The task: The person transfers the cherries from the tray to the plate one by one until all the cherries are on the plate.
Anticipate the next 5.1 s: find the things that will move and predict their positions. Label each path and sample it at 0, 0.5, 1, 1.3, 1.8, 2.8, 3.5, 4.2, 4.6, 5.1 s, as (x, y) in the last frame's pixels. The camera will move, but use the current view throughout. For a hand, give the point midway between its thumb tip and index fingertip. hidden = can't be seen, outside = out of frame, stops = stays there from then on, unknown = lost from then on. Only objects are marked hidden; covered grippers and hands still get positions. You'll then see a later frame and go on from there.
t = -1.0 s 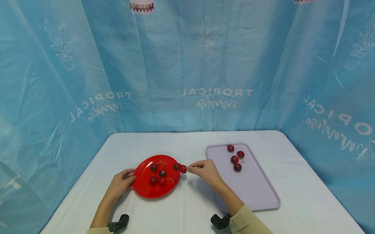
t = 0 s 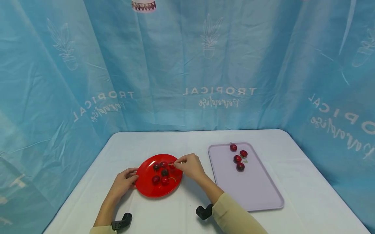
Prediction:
pair of red cherries: (166, 166) (162, 167) stops
right hand: (175, 164) (170, 167) (166, 169) (165, 169) (173, 164) (185, 160) (197, 152) (216, 144) (226, 142) (232, 141)

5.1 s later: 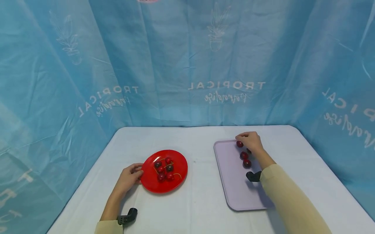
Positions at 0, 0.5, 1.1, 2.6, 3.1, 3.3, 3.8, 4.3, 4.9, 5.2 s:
single dark red cherry: (240, 144) (240, 144) (239, 144) (237, 141) (228, 142) (228, 145) (227, 145) (220, 144) (210, 143) (206, 145)
right hand: (238, 137) (240, 137) (240, 140) (237, 136) (230, 137) (229, 140) (233, 143) (227, 142) (217, 141) (213, 142)

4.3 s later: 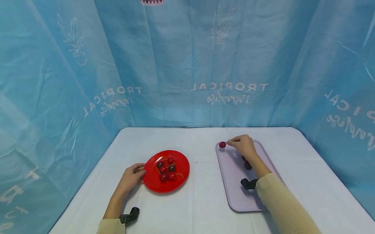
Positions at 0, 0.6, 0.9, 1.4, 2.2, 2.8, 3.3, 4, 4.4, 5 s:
single dark red cherry: (222, 145) (212, 144) (208, 145) (201, 148) (187, 156) (180, 165) (177, 169) stops
right hand: (229, 143) (219, 142) (215, 143) (208, 145) (193, 153) (185, 161) (182, 164) (183, 165) (190, 162) (197, 161)

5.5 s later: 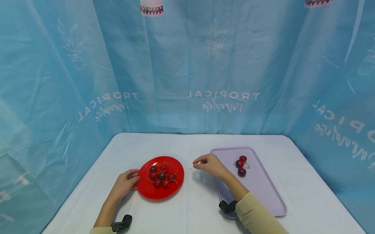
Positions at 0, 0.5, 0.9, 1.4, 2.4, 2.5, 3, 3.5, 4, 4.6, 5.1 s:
right hand: (195, 165) (201, 165) (205, 165) (213, 165) (229, 163) (231, 163) (239, 162) (247, 163) stops

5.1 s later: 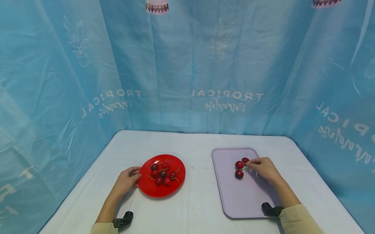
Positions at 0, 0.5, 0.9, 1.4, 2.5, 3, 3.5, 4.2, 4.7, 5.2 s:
pair of red cherries: (239, 170) (234, 168) (228, 166) (222, 166) (207, 161) (200, 161) (190, 162) (179, 169) (173, 176) (170, 179)
right hand: (248, 165) (243, 161) (237, 161) (231, 160) (215, 156) (207, 156) (198, 157) (187, 164) (181, 168) (180, 171)

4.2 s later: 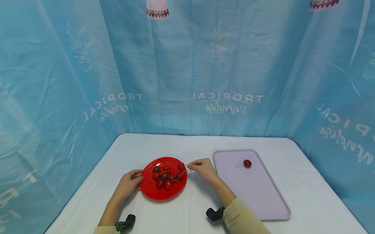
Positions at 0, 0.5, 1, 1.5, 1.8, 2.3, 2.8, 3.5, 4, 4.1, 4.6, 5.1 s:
pair of red cherries: (180, 171) (175, 178) (172, 182) stops
right hand: (189, 166) (182, 171) (181, 173) (185, 171) (191, 169) (200, 166) (211, 166) (225, 162) (235, 162) (236, 162) (242, 164) (242, 165)

